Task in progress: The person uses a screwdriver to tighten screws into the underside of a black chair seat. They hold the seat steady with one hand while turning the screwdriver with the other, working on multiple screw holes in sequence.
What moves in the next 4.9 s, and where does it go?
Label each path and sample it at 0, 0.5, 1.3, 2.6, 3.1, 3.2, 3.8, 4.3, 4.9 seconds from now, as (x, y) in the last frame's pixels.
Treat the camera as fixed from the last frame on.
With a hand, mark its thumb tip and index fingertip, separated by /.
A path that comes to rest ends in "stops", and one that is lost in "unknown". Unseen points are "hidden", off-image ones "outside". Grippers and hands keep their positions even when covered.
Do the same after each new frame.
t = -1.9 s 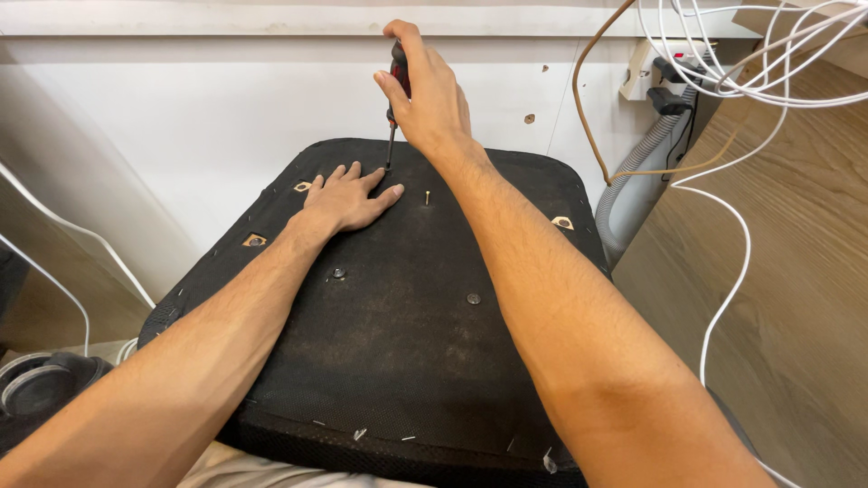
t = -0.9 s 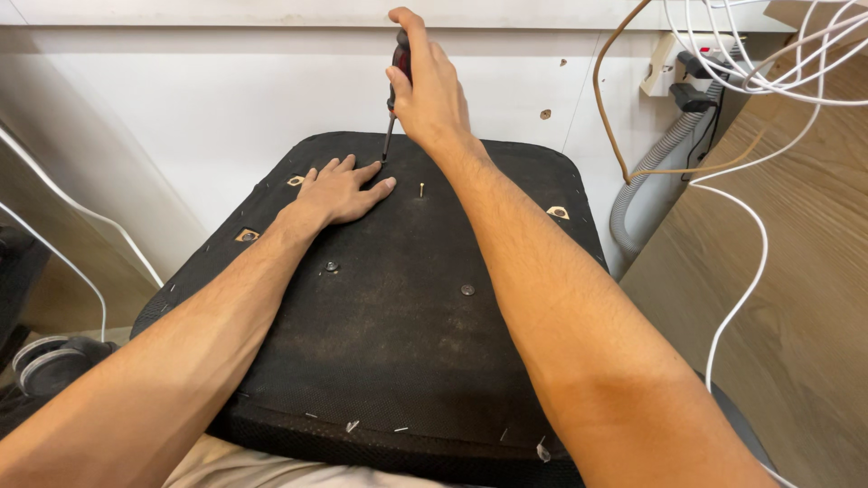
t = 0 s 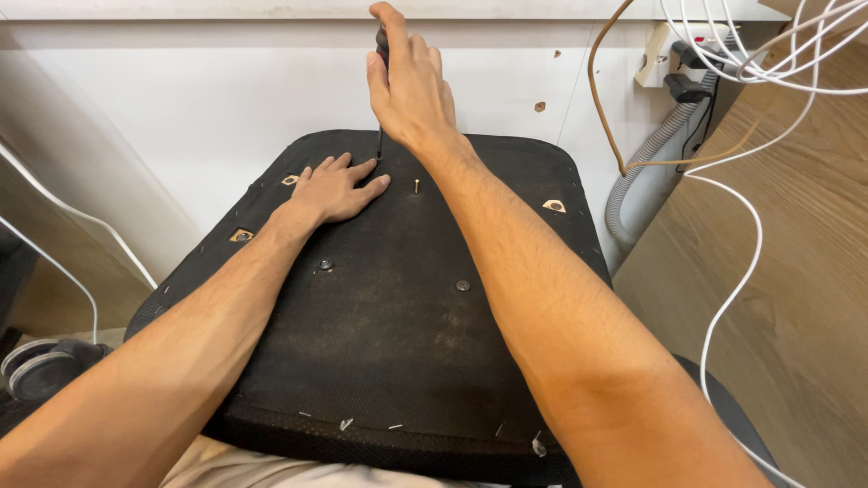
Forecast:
red and black screwdriver: (382, 87) (388, 86) (384, 80) (381, 83) (393, 79) (393, 80) (401, 88) stops
right hand: (373, 61)/(376, 9) (381, 58)/(389, 5) (376, 63)/(386, 15) (369, 67)/(377, 14) (394, 57)/outside (391, 63)/(396, 6) (404, 64)/(417, 3) (389, 67)/(397, 16) (396, 69)/(405, 24)

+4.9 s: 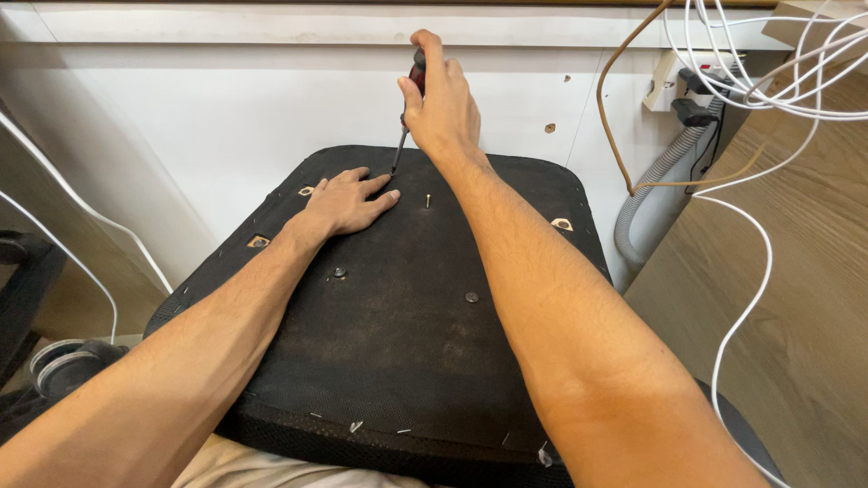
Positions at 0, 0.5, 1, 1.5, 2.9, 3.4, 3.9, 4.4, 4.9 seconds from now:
right hand: (406, 83)/(416, 40) (416, 89)/(424, 28) (393, 90)/(398, 33) (396, 84)/(400, 18) (393, 79)/(414, 34) (403, 79)/(412, 22) (396, 80)/(401, 28) (386, 74)/(394, 36) (403, 83)/(416, 25)

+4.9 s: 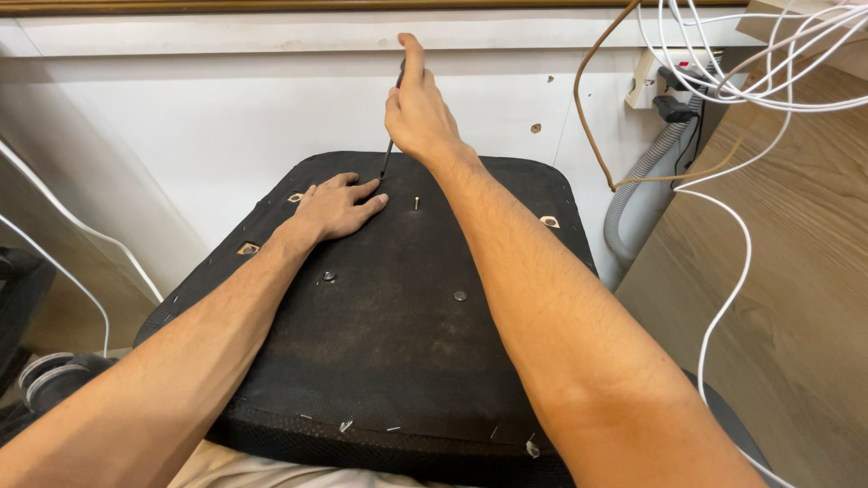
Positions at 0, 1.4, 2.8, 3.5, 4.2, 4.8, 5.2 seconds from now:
red and black screwdriver: (395, 111) (389, 111) (396, 106) (393, 108) (398, 103) (382, 84) (386, 81)
left hand: (384, 198)/(375, 183) (383, 196)/(375, 181) (384, 197)/(376, 181) (385, 196)/(376, 181) (386, 192)/(377, 174) (390, 189)/(380, 165) (390, 188)/(380, 164)
right hand: (391, 90)/(402, 33) (388, 76)/(392, 26) (391, 86)/(400, 48) (390, 81)/(400, 36) (398, 79)/(413, 20) (372, 68)/(375, 18) (382, 66)/(383, 8)

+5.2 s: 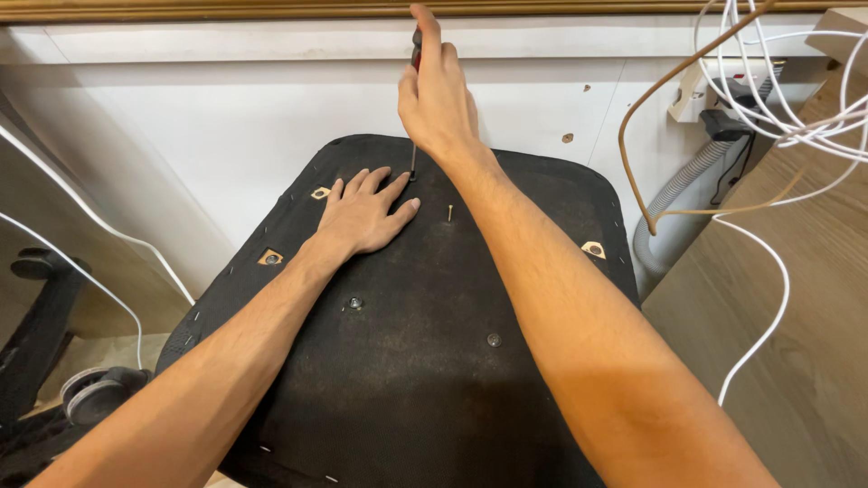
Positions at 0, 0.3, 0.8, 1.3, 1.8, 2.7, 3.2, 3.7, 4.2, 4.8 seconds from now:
red and black screwdriver: (415, 89) (431, 89) (441, 105) (436, 104) (428, 99) (423, 109) (427, 113) (414, 121) (409, 126) (421, 115)
small black screw: (412, 176) (414, 172) (409, 174) (410, 174) (408, 170) (407, 177) (408, 187) (405, 194) (398, 192) (408, 184)
left hand: (416, 204)/(405, 175) (415, 203)/(404, 174) (412, 198)/(399, 175) (408, 188)/(402, 176) (403, 186)/(398, 170) (401, 188)/(399, 168) (402, 207)/(401, 171) (396, 216)/(396, 173) (408, 228)/(396, 197) (416, 227)/(409, 196)
right hand: (411, 72)/(415, 10) (423, 71)/(440, 15) (446, 87)/(463, 32) (425, 88)/(449, 48) (417, 86)/(438, 30) (416, 101)/(432, 46) (423, 98)/(437, 34) (410, 105)/(417, 37) (410, 118)/(414, 47) (413, 105)/(404, 50)

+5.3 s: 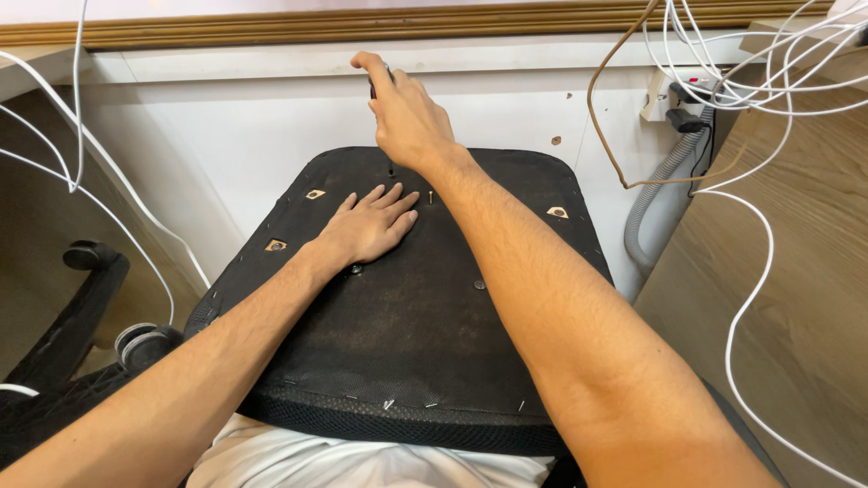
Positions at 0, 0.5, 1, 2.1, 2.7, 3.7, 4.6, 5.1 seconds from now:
red and black screwdriver: (382, 115) (387, 115) (410, 118) (393, 112) (397, 112) (395, 114) (397, 117) (412, 115)
left hand: (409, 216)/(411, 195) (411, 216)/(415, 195) (413, 213)/(396, 188) (406, 222)/(395, 193) (406, 221)/(394, 194) (407, 222)/(395, 195) (356, 206)/(306, 186) (342, 211)/(296, 198)
right hand: (378, 108)/(361, 64) (380, 104)/(377, 65) (410, 100)/(414, 47) (387, 103)/(383, 61) (395, 103)/(391, 55) (394, 104)/(387, 51) (387, 96)/(390, 58) (399, 97)/(401, 46)

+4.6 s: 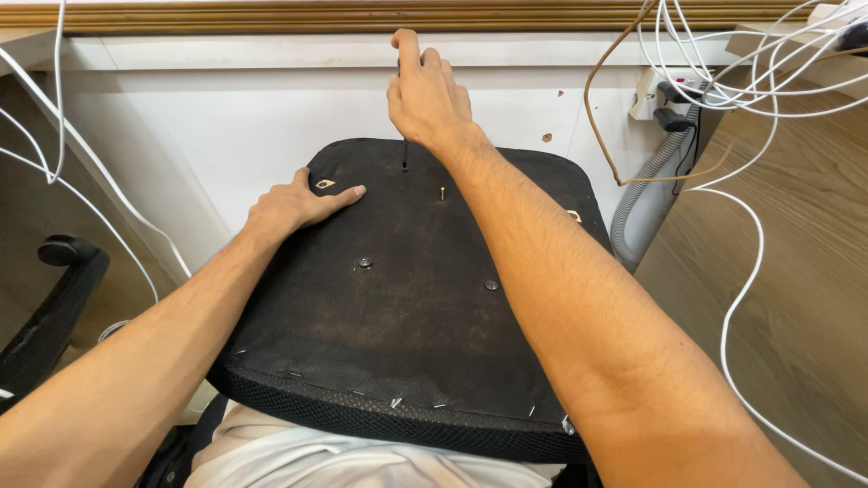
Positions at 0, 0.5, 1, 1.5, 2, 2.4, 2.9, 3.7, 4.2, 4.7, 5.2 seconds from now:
left hand: (360, 197)/(305, 176) (344, 202)/(294, 188) (376, 201)/(339, 175) (415, 209)/(399, 182) (419, 208)/(403, 181) stops
right hand: (394, 83)/(398, 44) (406, 85)/(410, 31) (395, 94)/(395, 48) (400, 87)/(405, 28) (403, 90)/(404, 48) (396, 84)/(398, 50) (410, 89)/(415, 33) (415, 89)/(425, 52) (401, 79)/(401, 29) (393, 88)/(394, 49) (411, 81)/(419, 28)

